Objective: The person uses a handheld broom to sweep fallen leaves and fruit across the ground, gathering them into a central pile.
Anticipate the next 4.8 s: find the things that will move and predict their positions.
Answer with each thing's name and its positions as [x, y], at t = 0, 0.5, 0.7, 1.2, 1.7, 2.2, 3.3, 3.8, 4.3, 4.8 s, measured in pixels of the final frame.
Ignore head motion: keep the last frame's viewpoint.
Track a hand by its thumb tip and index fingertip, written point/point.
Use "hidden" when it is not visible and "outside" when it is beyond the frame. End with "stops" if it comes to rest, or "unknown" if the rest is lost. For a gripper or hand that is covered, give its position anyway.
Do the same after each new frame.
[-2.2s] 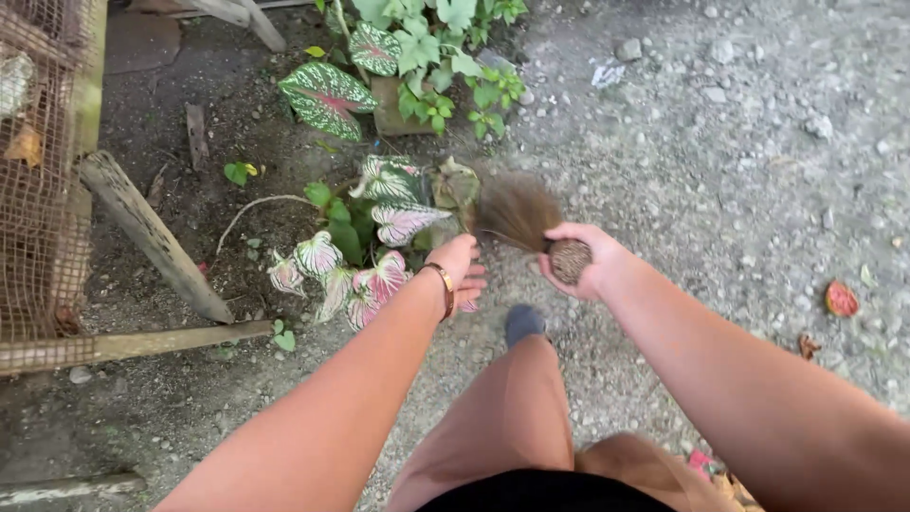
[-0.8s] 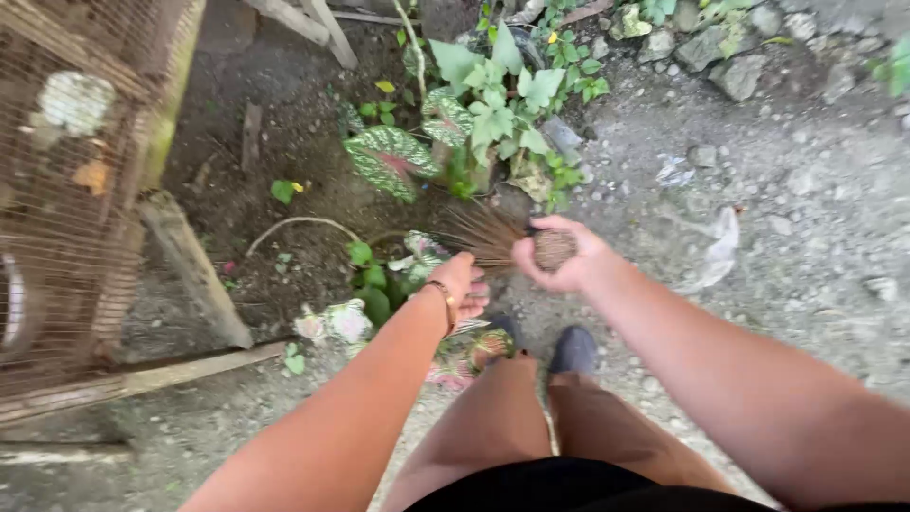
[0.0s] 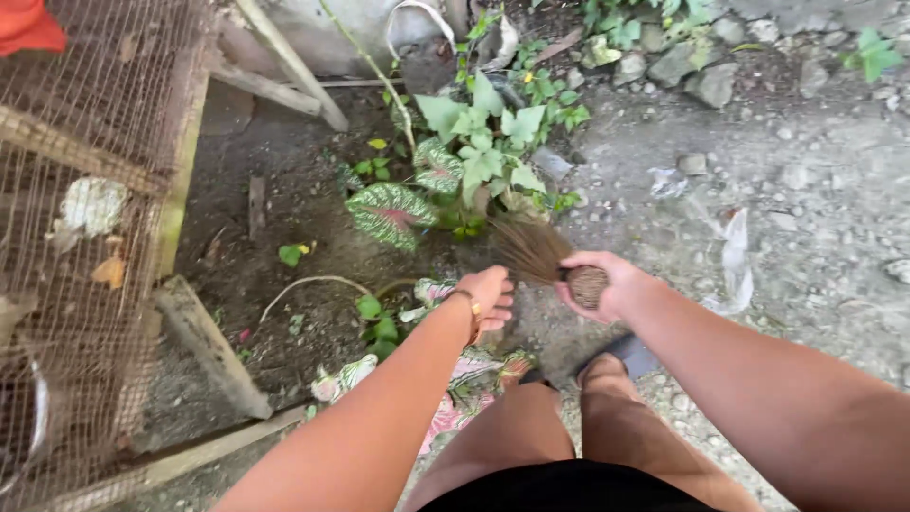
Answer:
stick broom: [552, 259] [724, 260] [699, 235] [681, 161] [655, 141] [690, 115] [866, 241] outside outside outside
crumpled clear plastic wrapper: [732, 267] [732, 267] [732, 267] [732, 267] [732, 267] [732, 267] [829, 279] outside stops
left hand: [503, 276]/[512, 290] [562, 240]/[564, 259] [648, 200]/[647, 223] [635, 159]/[630, 182] [587, 130]/[575, 155] [631, 129]/[619, 155] [810, 108]/[774, 141] outside outside outside
right hand: [565, 261]/[566, 272] [698, 256]/[696, 263] [713, 232]/[696, 251] [657, 158]/[644, 167] [656, 135]/[657, 144] [718, 115]/[696, 136] [854, 202]/[833, 219] outside outside outside

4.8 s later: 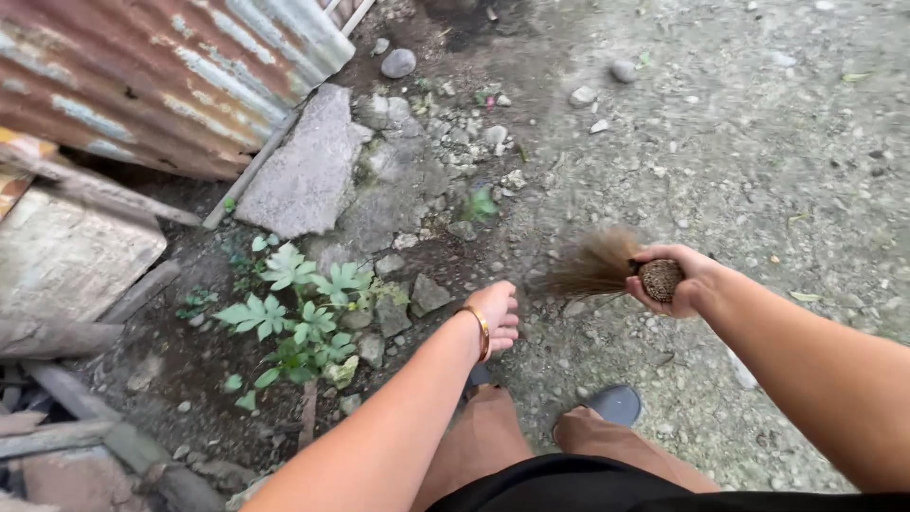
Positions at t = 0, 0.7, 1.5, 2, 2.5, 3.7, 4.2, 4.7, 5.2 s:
stick broom: [620, 270] [897, 352] outside outside outside outside outside outside outside
left hand: [513, 287]/[516, 300] [802, 294]/[779, 312] [871, 300]/[840, 316] [860, 291]/[832, 310] [893, 298]/[861, 316] outside outside outside outside
right hand: [631, 260]/[630, 279] outside outside outside outside outside outside outside outside

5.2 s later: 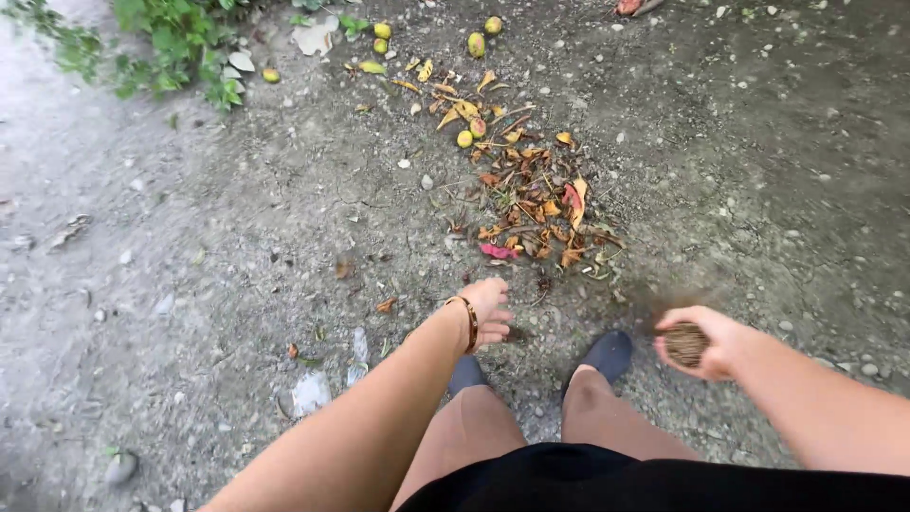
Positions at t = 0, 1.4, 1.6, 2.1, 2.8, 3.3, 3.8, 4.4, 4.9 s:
stick broom: [675, 327] [476, 235] [546, 202] [493, 176] [539, 201] [419, 207] [443, 192] [494, 188] [368, 230]
pile of dry leaves: [529, 196] [423, 189] [391, 209] [463, 128] [387, 189] [287, 233] [330, 199] [330, 199] [263, 278]
left hand: [510, 291]/[511, 302] [518, 232]/[525, 262] [495, 228]/[496, 245] [501, 182]/[505, 205] [459, 210]/[470, 223] [441, 199]/[448, 217] [422, 203]/[425, 218] [420, 197]/[436, 210] [393, 217]/[414, 229]
right hand: [660, 323]/[666, 328] [539, 249]/[539, 257] [560, 220]/[565, 221] [522, 191]/[526, 190] [529, 207]/[536, 210] [464, 222]/[466, 230] [443, 203]/[448, 207] [491, 194]/[498, 196] [406, 220]/[413, 227]

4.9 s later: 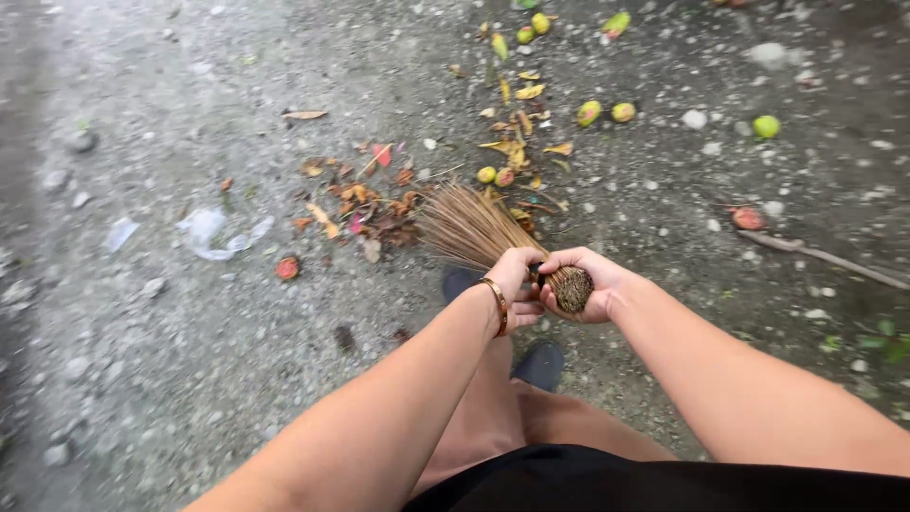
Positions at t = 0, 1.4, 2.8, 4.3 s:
stick broom: [503, 245] [554, 271] [637, 219] [588, 187]
pile of dry leaves: [377, 206] [399, 230] stops
left hand: [540, 255]/[534, 274] [540, 271]/[542, 286] [551, 204]/[545, 224] [540, 201]/[546, 220]
right hand: [546, 266]/[545, 276] [554, 269]/[552, 276] [636, 228]/[637, 237] [582, 198]/[585, 204]

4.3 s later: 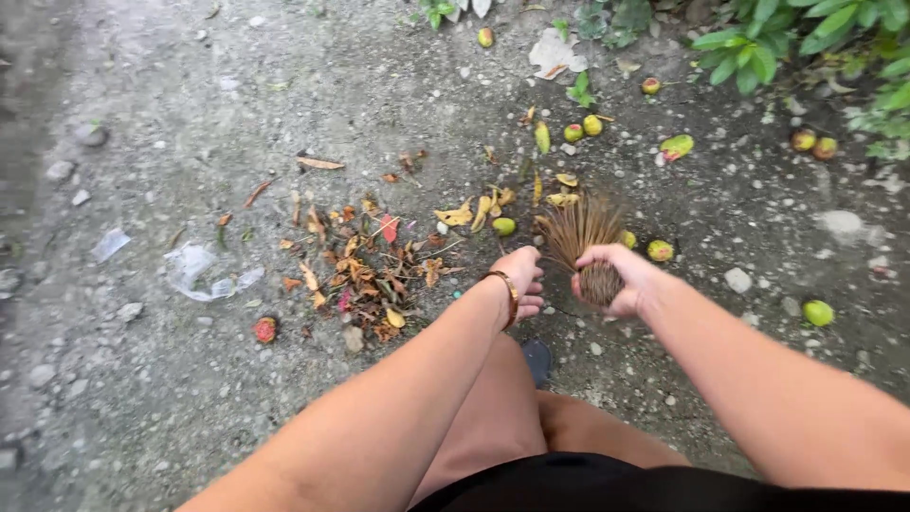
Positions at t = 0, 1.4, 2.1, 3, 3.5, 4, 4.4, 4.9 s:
stick broom: [589, 249] [651, 229] [579, 201] [684, 154] [716, 117] [625, 196] [699, 104] [687, 150]
left hand: [535, 253]/[540, 272] [596, 221]/[588, 239] [550, 229]/[550, 248] [650, 167]/[650, 192] [682, 164]/[667, 187] [638, 181]/[639, 204] [627, 189]/[615, 209] [657, 193]/[644, 210]
right hand: [580, 260]/[583, 267] [621, 231]/[624, 236] [555, 220]/[555, 226] [677, 181]/[683, 185] [728, 167]/[728, 168] [712, 212]/[704, 221] [722, 141]/[722, 139] [771, 160]/[764, 163]

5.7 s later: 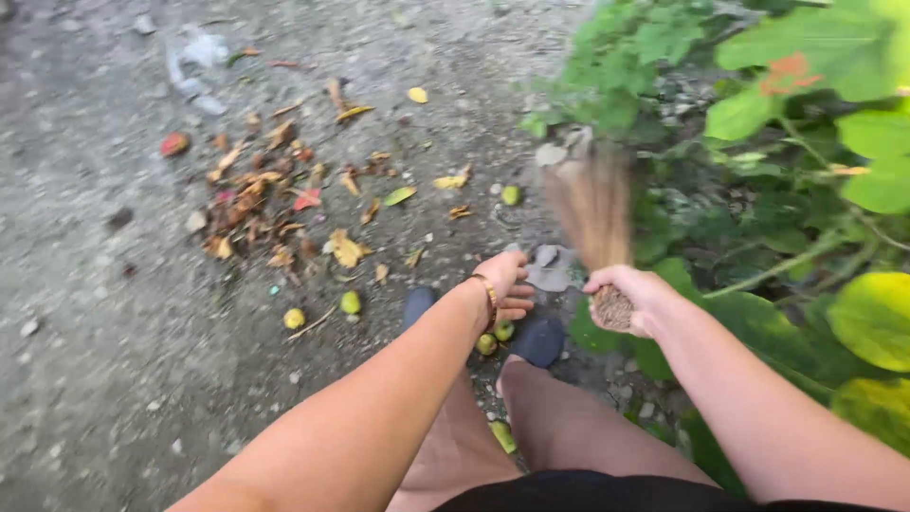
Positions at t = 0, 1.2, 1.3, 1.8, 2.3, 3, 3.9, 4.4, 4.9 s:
stick broom: [597, 235] [562, 240] [552, 230] [526, 230] [472, 190] [421, 144] [427, 199] [428, 148] [367, 217]
left hand: [523, 258]/[526, 273] [471, 272]/[483, 289] [472, 276]/[484, 291] [449, 268]/[465, 283] [423, 268]/[441, 282] [372, 240]/[393, 254] [388, 257]/[411, 257] [351, 286]/[376, 284] [333, 247]/[359, 245]
right hand: [588, 284]/[594, 281] [539, 290]/[545, 283] [529, 263]/[530, 260] [515, 274]/[521, 270] [498, 230]/[498, 232] [431, 186]/[438, 188] [467, 205]/[474, 209] [426, 182]/[436, 180] [373, 194]/[387, 206]

